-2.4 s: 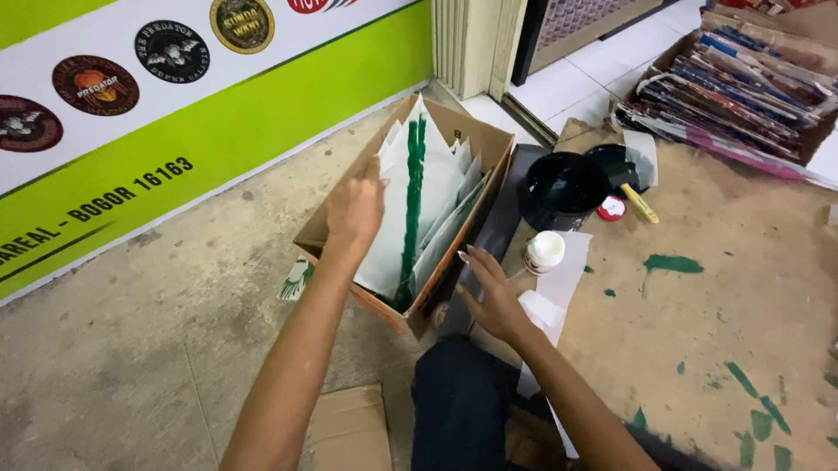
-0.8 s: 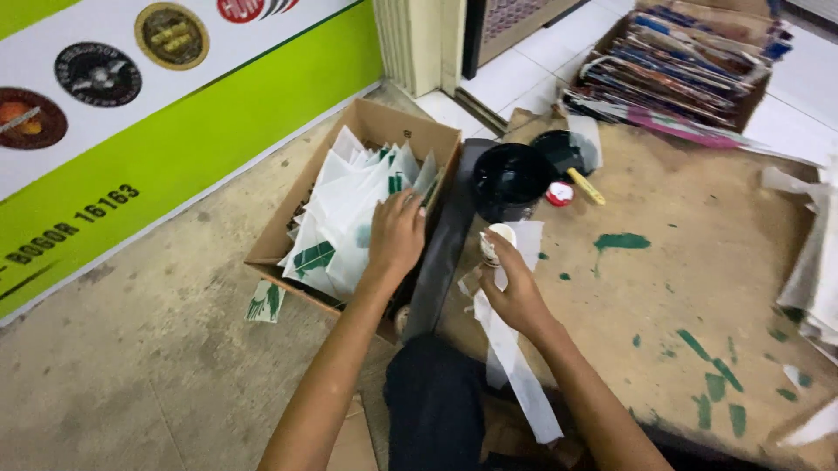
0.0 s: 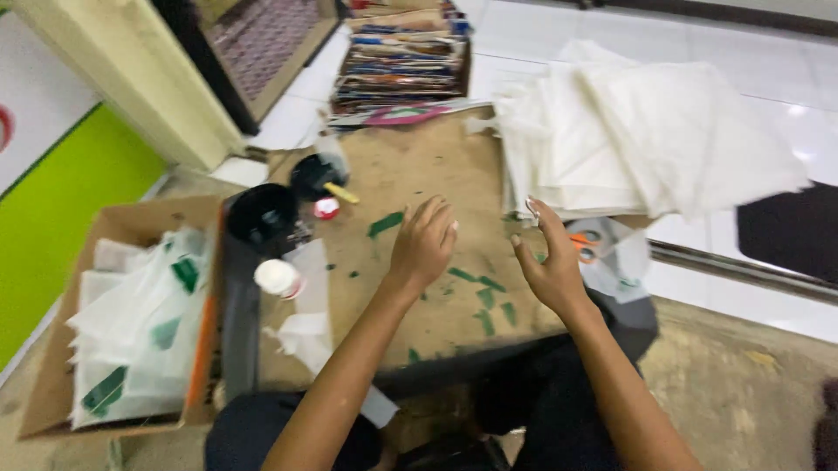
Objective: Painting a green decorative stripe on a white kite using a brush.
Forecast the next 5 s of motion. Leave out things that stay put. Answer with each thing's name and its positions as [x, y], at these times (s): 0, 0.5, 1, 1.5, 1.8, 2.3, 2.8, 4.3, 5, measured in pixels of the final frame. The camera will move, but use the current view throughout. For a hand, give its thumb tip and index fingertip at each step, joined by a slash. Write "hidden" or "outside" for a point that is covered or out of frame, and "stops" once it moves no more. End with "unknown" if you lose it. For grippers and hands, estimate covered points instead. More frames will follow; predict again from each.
plain white diamond kite: [700, 137] [700, 137] [700, 137] [708, 130] [710, 133] [720, 134] [700, 81] [413, 219] [419, 225]
left hand: [455, 224]/[454, 209] [588, 224]/[588, 208] [643, 230]/[643, 214] [661, 229]/[662, 217] [659, 224]/[658, 212] [654, 217]/[653, 205] [627, 198]/[623, 177] [376, 265]/[370, 251] [372, 268]/[373, 252]
right hand: [515, 240]/[527, 202] [653, 231]/[672, 206] [686, 229]/[718, 216] [688, 215]/[727, 214] [676, 219]/[710, 213] [698, 212]/[739, 201] [686, 209]/[740, 186] [438, 316]/[470, 275] [435, 332]/[456, 279]

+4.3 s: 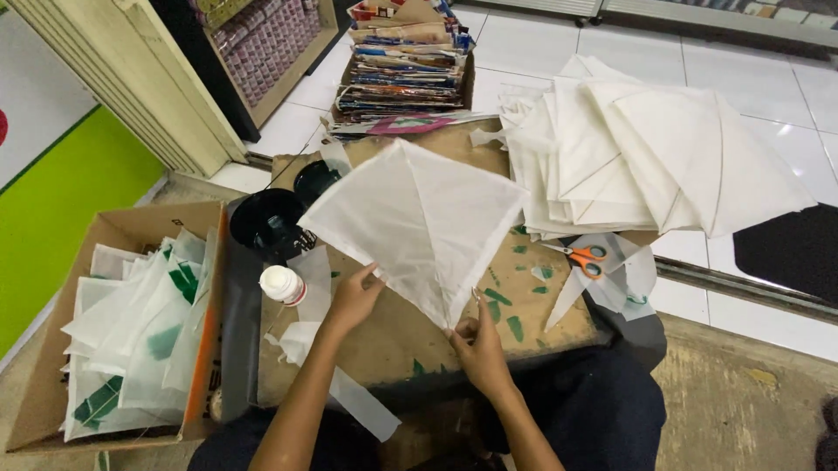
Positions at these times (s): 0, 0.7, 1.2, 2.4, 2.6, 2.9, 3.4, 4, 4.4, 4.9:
plain white diamond kite: [422, 229] [429, 236] [426, 246] [418, 249] [418, 250] [414, 250] [414, 251] [414, 251] [414, 253] [420, 255]
left hand: [383, 276]/[377, 261] [380, 278]/[380, 262] [382, 298]/[380, 281] [419, 296]/[407, 279] [441, 299]/[432, 276] [435, 309]/[426, 281] [435, 308]/[424, 281] [437, 307]/[426, 280] [437, 309]/[423, 279] [440, 319]/[433, 289]
right hand: [447, 329]/[479, 287] [444, 345]/[465, 291] [454, 362]/[465, 305] [462, 309]/[467, 267] [472, 294]/[494, 260] [470, 297]/[476, 259] [464, 300]/[464, 260] [462, 292]/[463, 257] [467, 299]/[478, 265] [470, 301]/[468, 265]

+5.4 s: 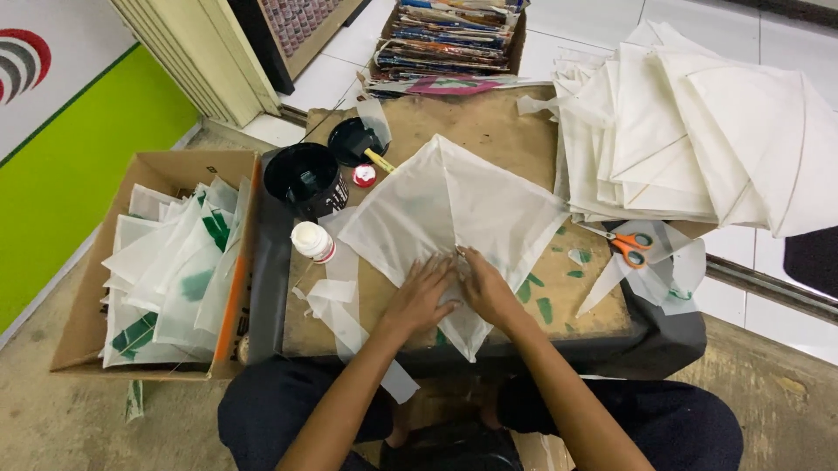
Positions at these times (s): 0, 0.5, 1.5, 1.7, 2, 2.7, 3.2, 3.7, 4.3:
left hand: [462, 303]/[460, 271] [441, 292]/[433, 264] [427, 267]/[423, 245] [437, 280]/[439, 253] [447, 286]/[449, 269] [450, 287]/[448, 270] [440, 267]/[442, 260] [395, 219]/[390, 206] [345, 193]/[344, 181]
right hand: [464, 279]/[458, 247] [467, 298]/[461, 266] [455, 289]/[449, 254] [460, 280]/[451, 251] [464, 267]/[454, 229] [452, 209]/[446, 189] [450, 189]/[450, 170] [432, 191]/[437, 159] [391, 185]/[395, 156]

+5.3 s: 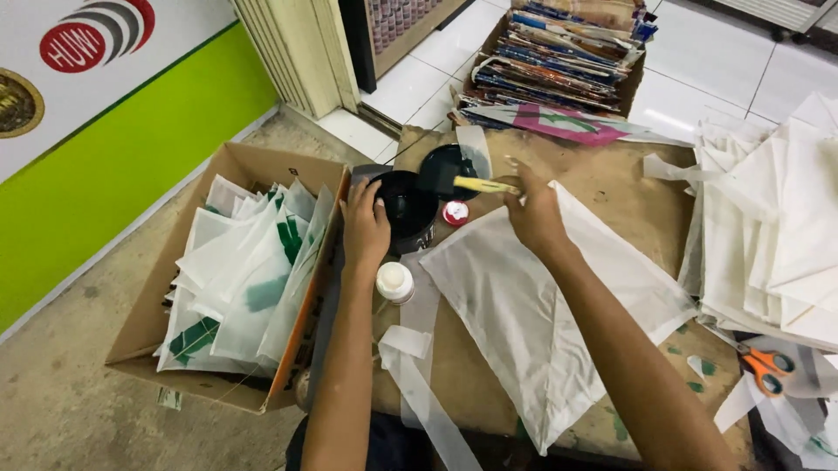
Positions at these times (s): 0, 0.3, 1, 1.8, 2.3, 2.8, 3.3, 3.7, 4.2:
foam brush with yellow handle: [469, 183] [427, 206] [411, 210] [440, 187] [488, 172] [467, 187] [469, 173] stops
left hand: [379, 201]/[381, 181] [373, 210]/[380, 186] [372, 210]/[380, 190] [385, 208]/[391, 189] [416, 201]/[422, 185] [431, 205]/[437, 189] stops
right hand: [500, 196]/[505, 165] [453, 208]/[437, 172] [435, 210]/[415, 166] [470, 190]/[485, 163] [509, 180]/[529, 160] [487, 192]/[475, 164] [489, 177]/[479, 145] [482, 170]/[480, 144] [484, 170]/[484, 141]

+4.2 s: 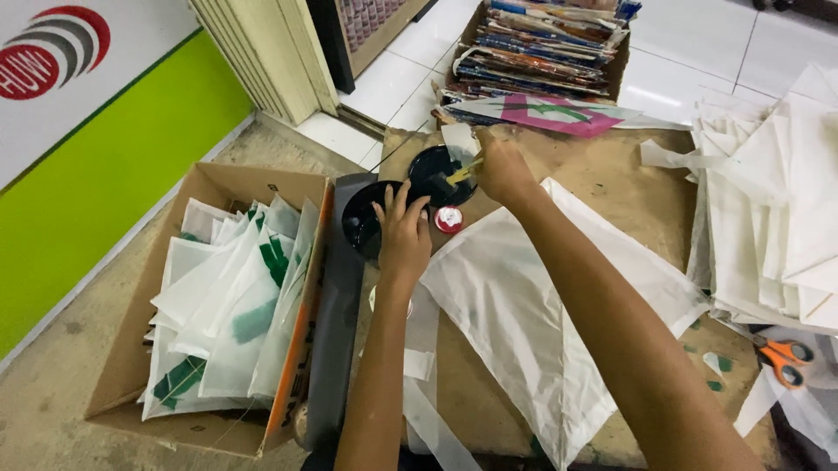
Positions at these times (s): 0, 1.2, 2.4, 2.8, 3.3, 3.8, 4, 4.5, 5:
foam brush with yellow handle: [457, 177] [464, 181] [462, 168] [459, 164] [463, 173] [457, 173] [456, 174] [466, 168] [475, 151]
right hand: [474, 170]/[472, 139] [478, 169]/[465, 145] [470, 167]/[463, 140] [468, 160]/[464, 136] [480, 167]/[473, 144] [471, 169]/[466, 144] [469, 169]/[465, 147] [476, 157]/[479, 128] [489, 149]/[494, 124]

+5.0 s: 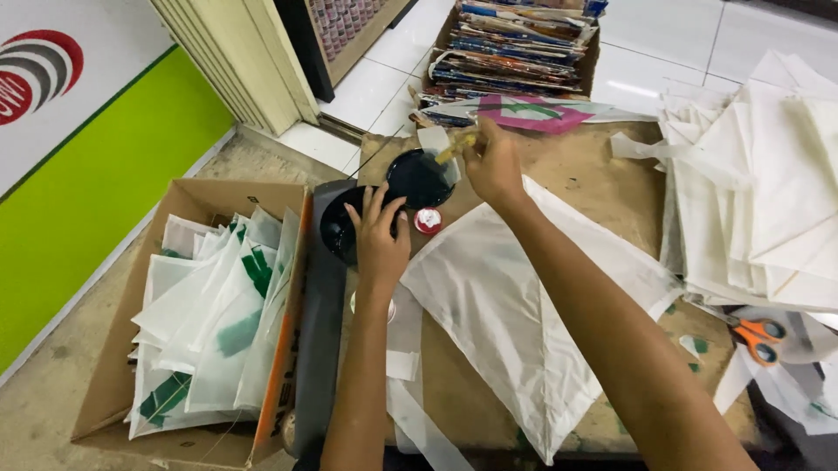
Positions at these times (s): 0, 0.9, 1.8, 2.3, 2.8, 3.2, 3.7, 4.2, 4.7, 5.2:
plain white diamond kite: [537, 300] [537, 300] [528, 300] [523, 309] [524, 314] [531, 314] [531, 308] [532, 309] stops
foam brush with yellow handle: [449, 153] [555, 188] [622, 231] [608, 241] [584, 231] [602, 230] [614, 221] [565, 200] [534, 199] [529, 197]
left hand: [403, 215]/[406, 200] [454, 270]/[462, 253] [553, 346]/[551, 316] [553, 361]/[549, 326] [563, 371]/[555, 332] [576, 374]/[559, 324] [540, 336]/[538, 303] [536, 285]/[526, 244] [535, 300]/[518, 250] [537, 292]/[517, 247]
right hand: [463, 150]/[466, 125] [607, 197]/[613, 192] [672, 257]/[648, 247] [670, 254]/[638, 241] [634, 254]/[619, 241] [637, 258]/[640, 238] [623, 244]/[640, 227] [572, 205]/[575, 182] [549, 204]/[539, 183] [547, 203]/[534, 187]

